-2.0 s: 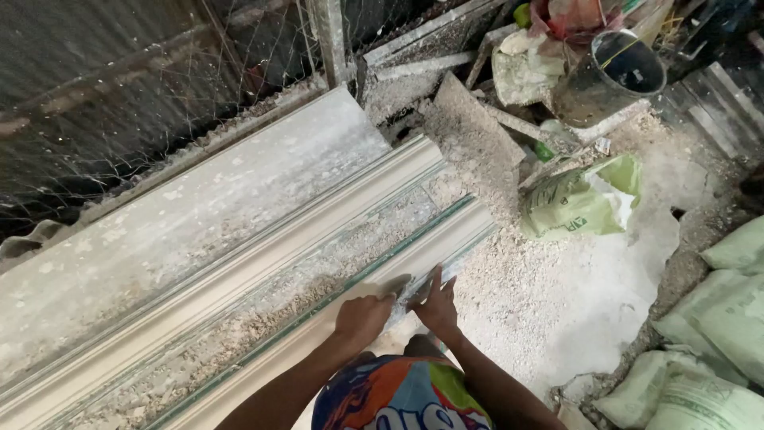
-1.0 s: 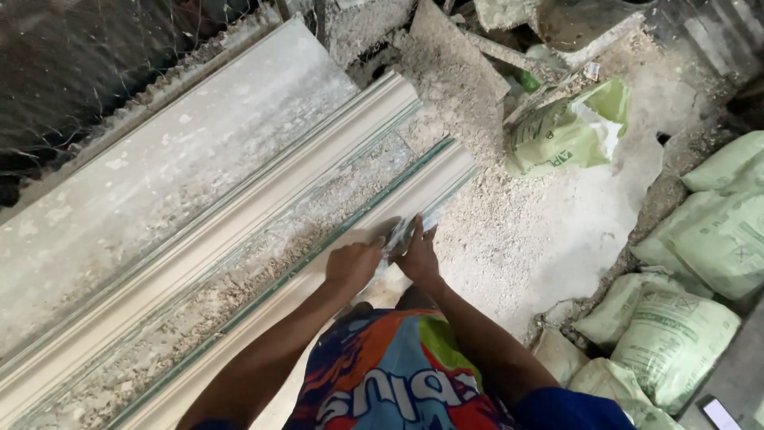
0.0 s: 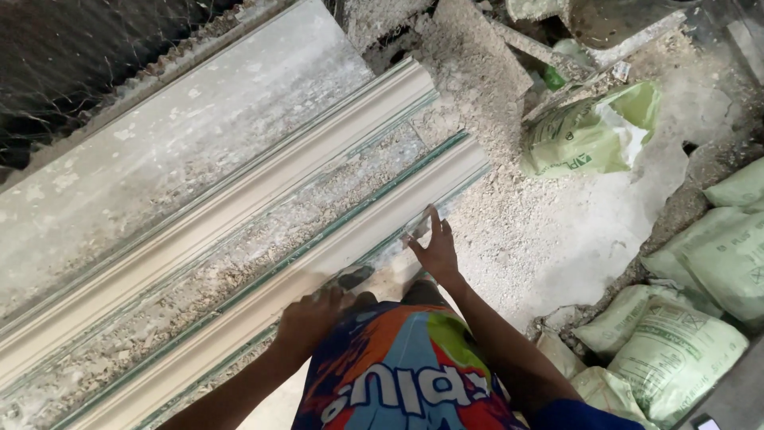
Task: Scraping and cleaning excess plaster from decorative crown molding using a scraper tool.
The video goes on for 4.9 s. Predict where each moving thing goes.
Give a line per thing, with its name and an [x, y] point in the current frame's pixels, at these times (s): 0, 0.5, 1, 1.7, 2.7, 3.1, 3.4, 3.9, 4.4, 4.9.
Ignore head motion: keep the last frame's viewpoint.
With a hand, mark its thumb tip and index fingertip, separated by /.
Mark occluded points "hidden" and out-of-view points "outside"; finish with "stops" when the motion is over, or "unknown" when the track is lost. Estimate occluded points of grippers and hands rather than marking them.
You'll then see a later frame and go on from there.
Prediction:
metal scraper with purple handle: [343, 284] [336, 282] [363, 261] [365, 249] [386, 239] [390, 234] [388, 237] [397, 232] [392, 241] [421, 223]
left hand: [328, 300]/[330, 290] [321, 306]/[325, 284] [351, 282]/[350, 274] [352, 269]/[350, 264] [374, 254]/[374, 254] [376, 252]/[381, 242] [378, 254]/[379, 250] [386, 243]/[383, 244] [385, 251]/[377, 265] [419, 236]/[410, 241]
right hand: [407, 242]/[432, 207] [408, 240]/[430, 204] [415, 232]/[435, 204] [437, 225]/[437, 225] [418, 233]/[439, 203] [416, 229]/[447, 199] [413, 229]/[449, 199] [419, 233]/[454, 203] [422, 228]/[441, 214] [426, 231]/[435, 223]

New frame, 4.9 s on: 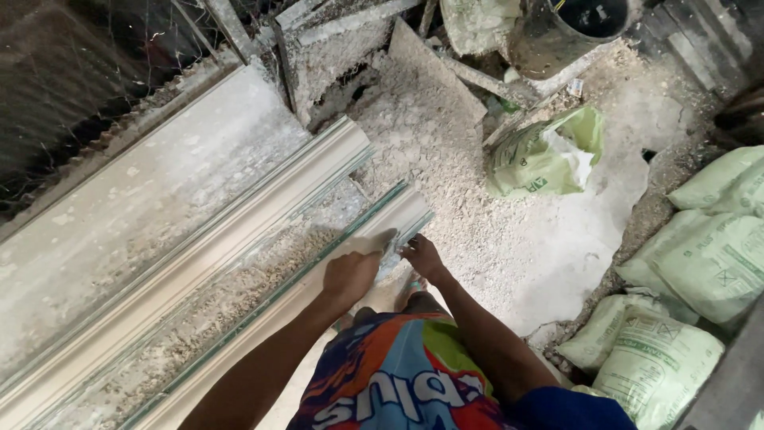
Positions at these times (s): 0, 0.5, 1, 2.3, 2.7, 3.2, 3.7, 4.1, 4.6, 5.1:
metal scraper with purple handle: [383, 248] [370, 262] [374, 260] [396, 243] [393, 244] [408, 233] [405, 235] [407, 230] [408, 226] [423, 219]
left hand: [381, 262]/[375, 266] [361, 276]/[358, 277] [363, 273]/[365, 275] [386, 257]/[382, 267] [382, 259]/[377, 266] [398, 242]/[396, 245] [392, 248]/[389, 256] [393, 242]/[388, 252] [397, 238]/[392, 246] [409, 234]/[413, 234]
right hand: [396, 253]/[405, 243] [405, 251]/[409, 245] [441, 222]/[434, 234] [427, 228]/[419, 228] [431, 225]/[419, 224] [432, 223]/[418, 226] [437, 216]/[420, 216] [441, 212]/[422, 215] [441, 210]/[418, 215] [441, 215]/[418, 222]

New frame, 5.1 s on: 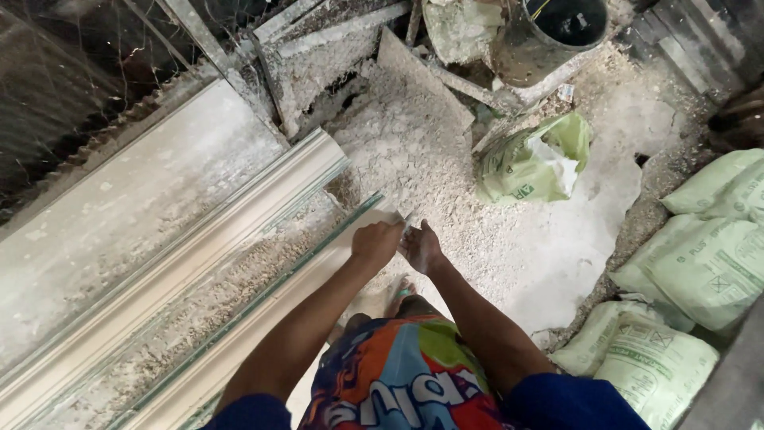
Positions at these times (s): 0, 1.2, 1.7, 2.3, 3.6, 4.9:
metal scraper with purple handle: [402, 223] [402, 234] [392, 234] [324, 210] [242, 303] outside
left hand: [389, 239]/[393, 238] [391, 244]/[394, 248] [379, 247]/[379, 254] [328, 218]/[320, 208] [253, 323]/[240, 309] outside
right hand: [427, 218]/[404, 226] [431, 222]/[409, 224] [435, 218]/[407, 218] [421, 194]/[397, 206] [338, 201]/[341, 180] outside

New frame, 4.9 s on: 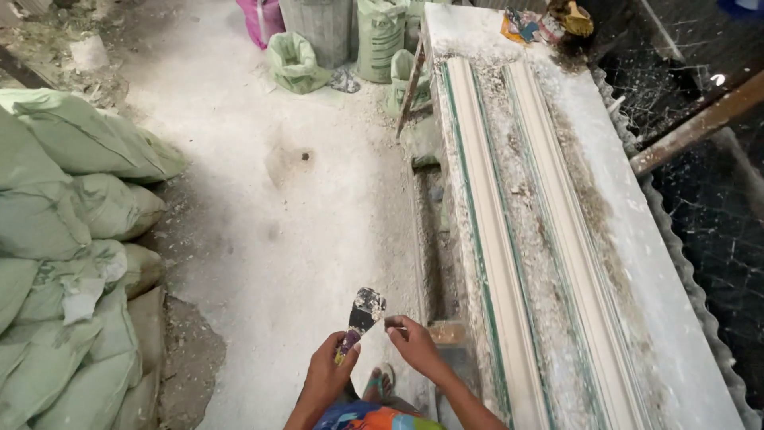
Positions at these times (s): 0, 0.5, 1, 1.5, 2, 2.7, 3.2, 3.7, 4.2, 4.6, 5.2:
metal scraper with purple handle: [359, 321] [349, 168] [399, 66] [435, 22] [426, 16] [430, 9] [446, 23] [466, 70] [481, 94] [507, 87] [510, 88]
left hand: [355, 350]/[350, 339] [346, 183]/[339, 180] [396, 71]/[398, 76] [430, 25]/[427, 32] [429, 25]/[426, 22] [426, 12]/[432, 10] [438, 24]/[442, 18] [466, 67]/[459, 77] [483, 92]/[468, 107] [501, 66]/[502, 65] [505, 81]/[507, 83]
right hand: [391, 333]/[386, 324] [392, 165]/[385, 180] [431, 85]/[424, 101] [440, 59]/[445, 56] [436, 68]/[446, 70] [433, 68]/[443, 71] [432, 70]/[441, 66] [470, 114]/[459, 117] [469, 102]/[484, 103] [500, 94]/[507, 96] [510, 90]/[511, 95]

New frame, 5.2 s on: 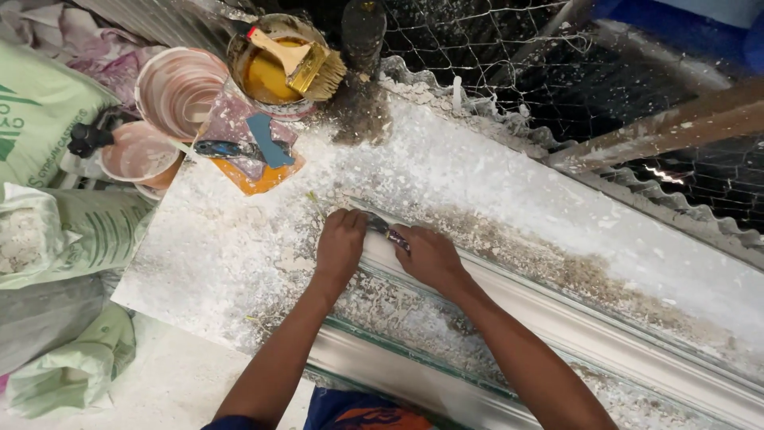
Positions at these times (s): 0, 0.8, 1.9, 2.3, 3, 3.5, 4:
metal scraper with purple handle: [386, 231] [370, 226] [408, 225] [358, 259] [331, 208] [357, 209] [328, 204]
left hand: [362, 223]/[365, 218] [344, 217]/[344, 210] [351, 233]/[347, 208] [360, 270]/[376, 272] [313, 213]/[313, 203] [339, 211]/[345, 201] [296, 192]/[319, 196]
right hand: [399, 247]/[394, 229] [378, 242]/[375, 225] [416, 236]/[414, 227] [371, 283]/[362, 289] [457, 289]/[474, 273] [444, 285]/[472, 267] [444, 283]/[472, 266]

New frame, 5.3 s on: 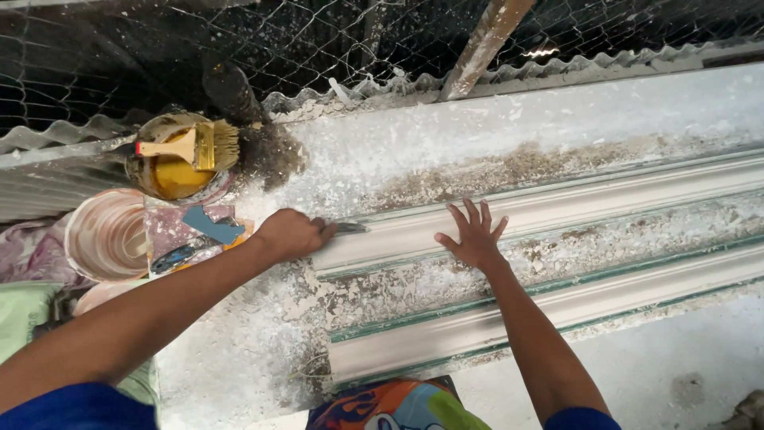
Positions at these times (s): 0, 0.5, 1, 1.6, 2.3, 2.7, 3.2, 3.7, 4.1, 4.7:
metal scraper with purple handle: [338, 228] [365, 219] [393, 216] [390, 209] [413, 200] [369, 222] [419, 209] [410, 209] [403, 212] [438, 208]
left hand: [311, 232]/[327, 228] [341, 224]/[355, 220] [369, 222]/[380, 219] [381, 218]/[379, 214] [404, 209]/[404, 204] [340, 229]/[356, 219] [398, 209]/[399, 214] [384, 212]/[386, 217] [375, 214]/[386, 211] [413, 211]/[412, 217]
right hand: [437, 233]/[448, 206] [438, 228]/[448, 201] [436, 231]/[447, 203] [438, 231]/[449, 203] [438, 230]/[449, 203] [440, 232]/[452, 206] [445, 226]/[454, 201] [467, 228]/[469, 197] stops

